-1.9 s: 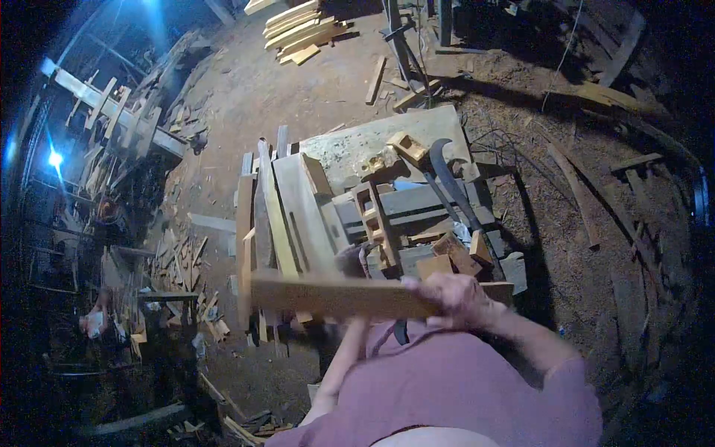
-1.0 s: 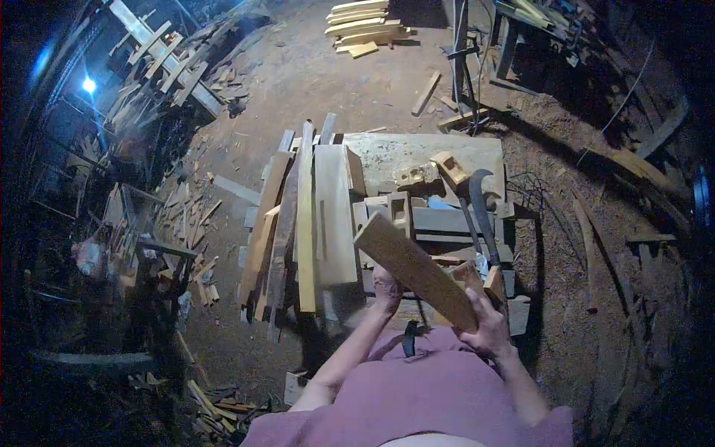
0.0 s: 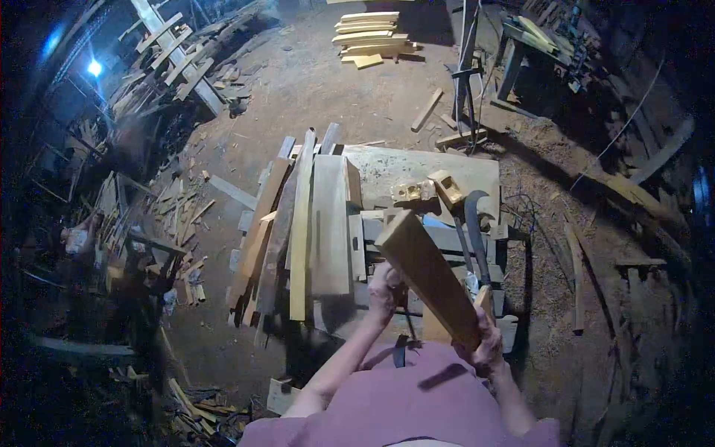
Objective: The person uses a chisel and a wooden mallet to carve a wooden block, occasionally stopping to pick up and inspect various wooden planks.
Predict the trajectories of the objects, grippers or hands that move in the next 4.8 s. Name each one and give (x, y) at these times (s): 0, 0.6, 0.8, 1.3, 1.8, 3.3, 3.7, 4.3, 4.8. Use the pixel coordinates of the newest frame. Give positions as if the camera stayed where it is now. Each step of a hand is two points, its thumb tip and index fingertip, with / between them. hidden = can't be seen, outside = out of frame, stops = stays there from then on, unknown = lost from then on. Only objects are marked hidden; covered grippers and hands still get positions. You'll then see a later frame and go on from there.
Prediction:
curved wooden beam (mallet): (433, 279) (421, 281) (422, 281) (421, 284) (419, 286) (425, 291) (422, 286) (418, 287) (440, 330)
chisel with wooden handle: (393, 279) hidden hidden hidden hidden (348, 294) (329, 297) (293, 266) (396, 217)
left hand: (402, 286)/(397, 270) (404, 274)/(397, 260) (403, 280)/(400, 264) (397, 284)/(394, 272) (395, 282)/(393, 271) (359, 297)/(350, 287) (334, 301)/(325, 294) (294, 268)/(300, 262) (408, 233)/(402, 218)
right hand: (456, 343)/(471, 305) (447, 340)/(461, 299) (446, 341)/(461, 300) (452, 347)/(468, 305) (448, 346)/(461, 304) (447, 349)/(462, 308) (439, 342)/(455, 303) (409, 341)/(438, 310) (415, 365)/(449, 350)

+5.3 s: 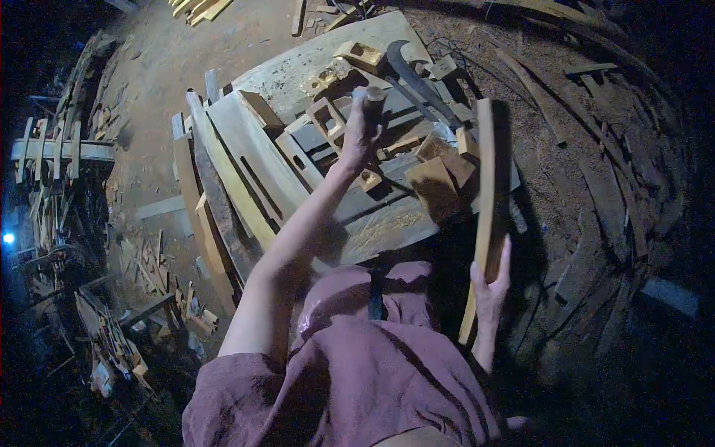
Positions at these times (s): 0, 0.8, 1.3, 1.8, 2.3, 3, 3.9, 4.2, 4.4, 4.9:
curved wooden beam (mallet): (492, 218) (437, 185) (577, 181) (485, 179) (563, 206) (447, 172) (414, 115) (399, 119) (409, 129) (409, 129)
chisel with wooden handle: (374, 107) (384, 139) (394, 141) (400, 172) (401, 171) (303, 193) (262, 319) (226, 319) (206, 317) (209, 326)
long reddish-brown plank: (197, 218) (197, 218) (197, 218) (197, 218) (197, 218) (197, 218) (197, 218) (197, 218) (197, 218) (211, 227)
left hand: (381, 124)/(372, 94) (394, 153)/(387, 128) (396, 157)/(388, 132) (418, 183)/(412, 163) (419, 187)/(417, 159) (317, 201)/(299, 183) (262, 300)/(250, 304) (225, 308)/(217, 311) (207, 312)/(204, 314) (209, 321)/(203, 322)
right hand: (476, 265)/(508, 238) (433, 245)/(461, 203) (488, 242)/(504, 217) (467, 246)/(496, 212) (512, 265)/(536, 249) (447, 238)/(471, 200) (426, 136)/(426, 126) (401, 135)/(404, 112) (296, 195)/(289, 167) (218, 265)/(204, 268)

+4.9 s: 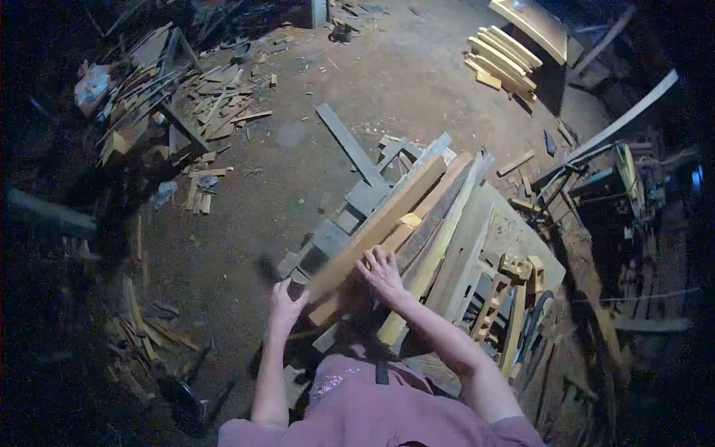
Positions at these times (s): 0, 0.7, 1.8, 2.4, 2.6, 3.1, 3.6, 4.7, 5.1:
chisel with wooden handle: (295, 291) (298, 284) (323, 279) (423, 343) (432, 357) (425, 381) (445, 378) (526, 379) (527, 335)
long wooden block with square mortises: (490, 307) (490, 307) (490, 307) (493, 307) (506, 306) (530, 262) stops
wooden block with three round holes: (389, 246) (430, 248) (476, 312) stops
left hand: (306, 292)/(291, 279) (309, 294)/(299, 283) (334, 293)/(329, 278) (433, 348)/(427, 333) (441, 362)/(435, 348) (433, 388)/(421, 376) (454, 380)/(448, 363) (532, 371)/(530, 364) (537, 333)/(532, 329)
right hand: (370, 274)/(357, 259) (438, 279)/(455, 258) (461, 331)/(464, 327) (474, 331)/(498, 324) (494, 333)/(511, 321) (531, 279)/(538, 270) (463, 296)/(458, 291) (506, 346)/(524, 339) (506, 354)/(523, 344)

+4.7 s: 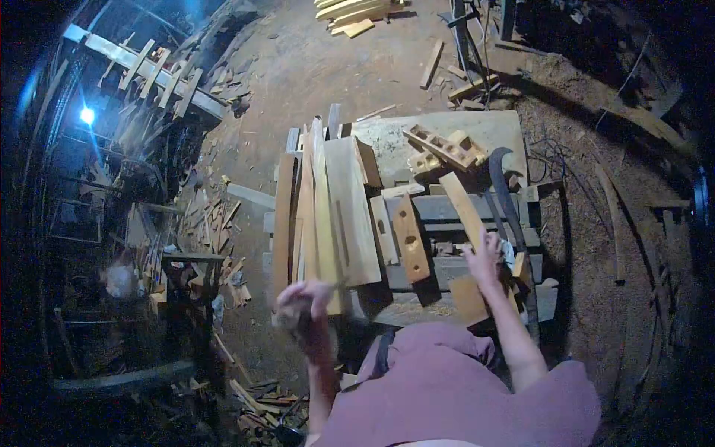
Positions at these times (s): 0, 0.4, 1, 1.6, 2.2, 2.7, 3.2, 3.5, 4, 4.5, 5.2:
curved wooden beam (mallet): (475, 229) (480, 238) (545, 260) (496, 270) (525, 270) (497, 274) (487, 276) (513, 268) (353, 340) (453, 234) (494, 246)
chisel with wooden handle: (304, 305) (379, 243) (446, 248) (445, 266) (434, 267) (428, 255) (422, 257) (419, 277) (375, 260) (373, 279) (390, 249)
left hand: (318, 292)/(302, 286) (397, 231)/(390, 230) (463, 255)/(459, 242) (461, 270)/(461, 261) (447, 271)/(446, 263) (456, 257)/(451, 247) (454, 262)/(452, 256) (439, 283)/(434, 279) (388, 259)/(377, 252) (384, 281)/(371, 271) (400, 252)/(389, 236)
right hand: (463, 250)/(481, 228) (477, 257)/(493, 233) (496, 321)/(523, 290) (487, 327)/(510, 288) (509, 325)/(537, 292) (494, 330)/(516, 295) (486, 331)/(505, 292) (499, 323)/(525, 285) (419, 356)/(401, 338) (470, 315)/(483, 265) (492, 314)/(515, 270)

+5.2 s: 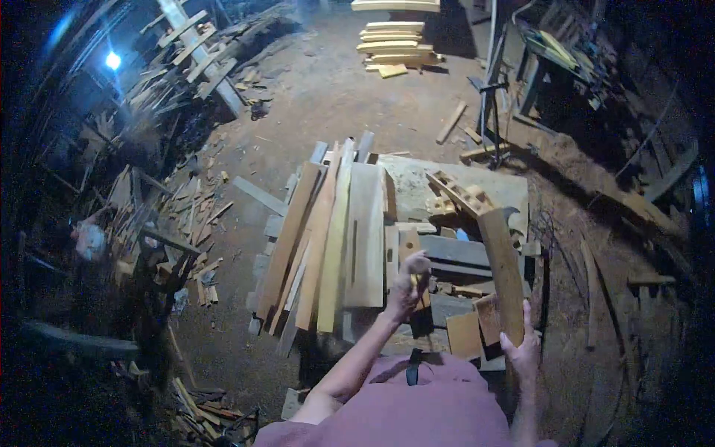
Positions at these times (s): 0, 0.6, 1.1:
curved wooden beam (mallet): (506, 282) (485, 291) (480, 299)
chisel with wooden handle: (418, 268) (442, 273) (442, 294)
left hand: (425, 274)/(421, 256) (454, 281)/(450, 264) (460, 300)/(467, 292)
right hand: (502, 339)/(527, 300) (493, 347)/(517, 310) (488, 357)/(506, 315)

